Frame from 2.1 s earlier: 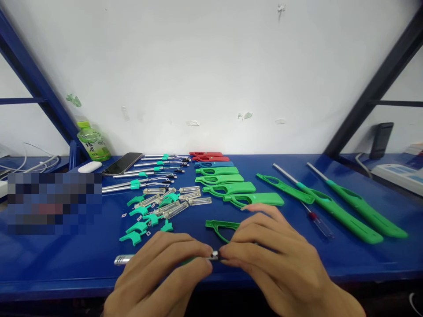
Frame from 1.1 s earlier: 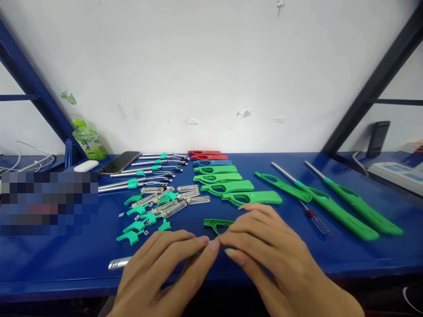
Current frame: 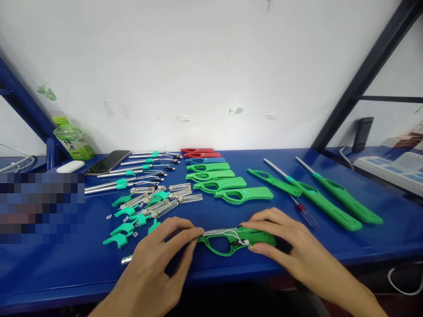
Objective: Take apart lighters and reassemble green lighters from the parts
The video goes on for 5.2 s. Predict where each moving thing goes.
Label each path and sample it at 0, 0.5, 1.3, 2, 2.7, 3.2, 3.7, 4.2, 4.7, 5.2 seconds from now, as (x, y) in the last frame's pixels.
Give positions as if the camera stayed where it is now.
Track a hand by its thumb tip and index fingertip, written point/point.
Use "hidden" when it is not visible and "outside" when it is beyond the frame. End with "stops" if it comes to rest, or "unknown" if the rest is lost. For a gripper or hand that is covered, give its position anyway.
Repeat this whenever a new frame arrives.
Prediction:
teal plastic trigger: (155, 226) (155, 226) (155, 226) (155, 226) (155, 226) (155, 226) (155, 226) (155, 226) (145, 225) (218, 244)
left hand: (191, 236)/(206, 230) (195, 235)/(210, 237) (188, 240)/(212, 237) (175, 239)/(213, 238) (178, 240)/(214, 239) (188, 248)/(212, 236) (183, 242)/(204, 227) (154, 225)/(154, 225) (130, 227)/(148, 216) (185, 249)/(213, 233)
right hand: (249, 243)/(240, 229) (250, 243)/(239, 230) (249, 245)/(245, 239) (249, 246)/(246, 242) (249, 246)/(246, 242) (245, 243)/(241, 239) (242, 238)/(240, 241) (243, 238)/(239, 242) (243, 236)/(240, 239) (242, 236)/(241, 238)

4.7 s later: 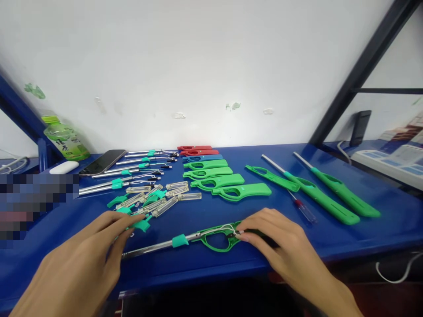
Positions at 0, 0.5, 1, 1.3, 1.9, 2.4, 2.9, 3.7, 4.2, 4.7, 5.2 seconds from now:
teal plastic trigger: (141, 225) (216, 243) (222, 240) (222, 239) (222, 237) (224, 237) (224, 238) (224, 238) (225, 236) (222, 233) (223, 233)
left hand: (125, 228)/(144, 215) (182, 248)/(211, 232) (197, 241)/(220, 230) (201, 236)/(218, 234) (208, 231)/(215, 239) (209, 230)/(217, 238) (208, 230)/(218, 241) (209, 231)/(218, 240) (203, 232)/(220, 233) (197, 231)/(218, 227) (196, 228)/(218, 226)

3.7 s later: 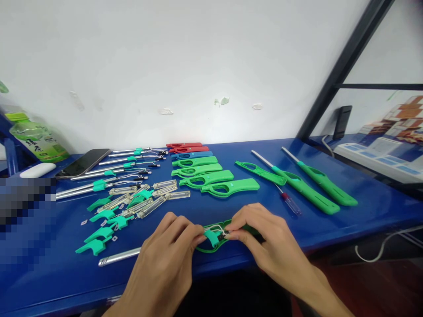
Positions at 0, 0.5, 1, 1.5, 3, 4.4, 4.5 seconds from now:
metal nozzle tube with teal collar and wired igniter: (167, 245) (167, 242) (168, 237) (168, 237) (168, 237) (172, 237) (172, 238)
left hand: (196, 230)/(205, 239) (190, 231)/(208, 232) (184, 231)/(206, 225) (183, 228)/(206, 224) (207, 242)/(208, 229) (190, 230)/(198, 233) (190, 231)/(198, 233)
right hand: (227, 229)/(229, 235) (226, 234)/(228, 240) (227, 231)/(226, 237) (227, 231)/(225, 237) (231, 233)/(223, 233) (217, 219)/(212, 225) (218, 220)/(212, 225)

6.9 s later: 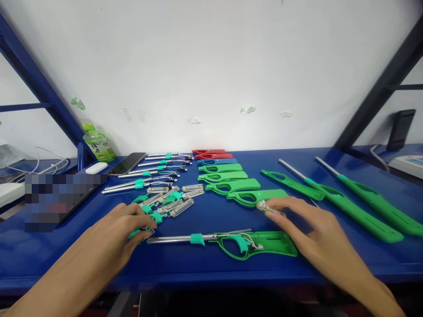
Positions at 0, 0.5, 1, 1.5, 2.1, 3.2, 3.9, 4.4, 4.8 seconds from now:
clear fuel tank: (270, 209) (269, 209) (270, 211) (247, 248) (247, 247) (244, 256) (266, 216) (275, 213) (267, 224)
small metal valve lever: (151, 231) (154, 229) (177, 217) (231, 242) (232, 247) (232, 256) hidden hidden hidden
left hand: (151, 224)/(157, 232) (155, 224)/(154, 233) (177, 219)/(179, 220) (222, 237)/(233, 245) (225, 236)/(229, 246) (234, 240)/(208, 266) (230, 222)/(239, 231) (238, 224)/(246, 231) (240, 227)/(250, 231)
right hand: (269, 213)/(263, 208) (268, 214)/(262, 209) (268, 215)/(263, 210) (256, 247)/(245, 241) (258, 244)/(244, 239) (266, 242)/(234, 240) (252, 226)/(255, 229) (257, 221)/(267, 226) (266, 222)/(264, 233)

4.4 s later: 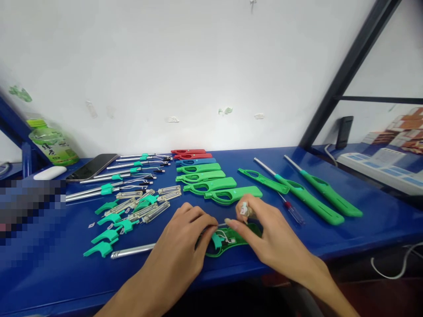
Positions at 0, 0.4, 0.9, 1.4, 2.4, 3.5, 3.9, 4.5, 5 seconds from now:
clear fuel tank: (247, 210) (240, 222) (240, 223) (241, 225) (241, 227) (238, 230) (239, 227) (240, 226) (239, 231)
left hand: (213, 224)/(220, 230) (214, 227)/(224, 230) (215, 227)/(225, 230) (215, 229)/(225, 233) (216, 230)/(223, 236) (212, 233)/(222, 242) (215, 232)/(226, 229) (210, 241)/(218, 234) (208, 243)/(217, 235)
right hand: (231, 219)/(240, 223) (239, 219)/(237, 231) (238, 220)/(236, 229) (236, 226)/(235, 230) (236, 229)/(233, 231) (233, 233)/(233, 235) (234, 229)/(232, 230) (233, 227)/(232, 229) (234, 228)/(230, 233)

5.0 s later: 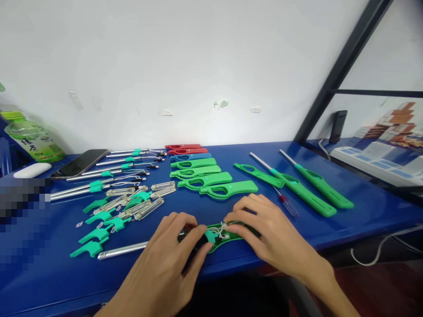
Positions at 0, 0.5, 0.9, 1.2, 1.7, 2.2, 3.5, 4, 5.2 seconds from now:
green lighter cover shell half: (260, 175) (260, 175) (260, 175) (260, 175) (260, 175) (260, 175) (251, 193) (226, 228) (222, 235)
left hand: (203, 239)/(212, 231) (203, 240)/(216, 229) (199, 239)/(220, 235) (196, 240)/(219, 233) (198, 240)/(220, 232) (194, 239)/(219, 232) (173, 224)/(185, 192) (174, 225)/(185, 220) (177, 233)/(183, 237)
right hand: (229, 223)/(225, 228) (229, 227)/(222, 228) (231, 227)/(223, 229) (231, 226)/(220, 224) (241, 213)/(227, 211) (244, 215)/(224, 212) (272, 194)/(254, 181) (233, 232)/(222, 219) (229, 237)/(212, 221)

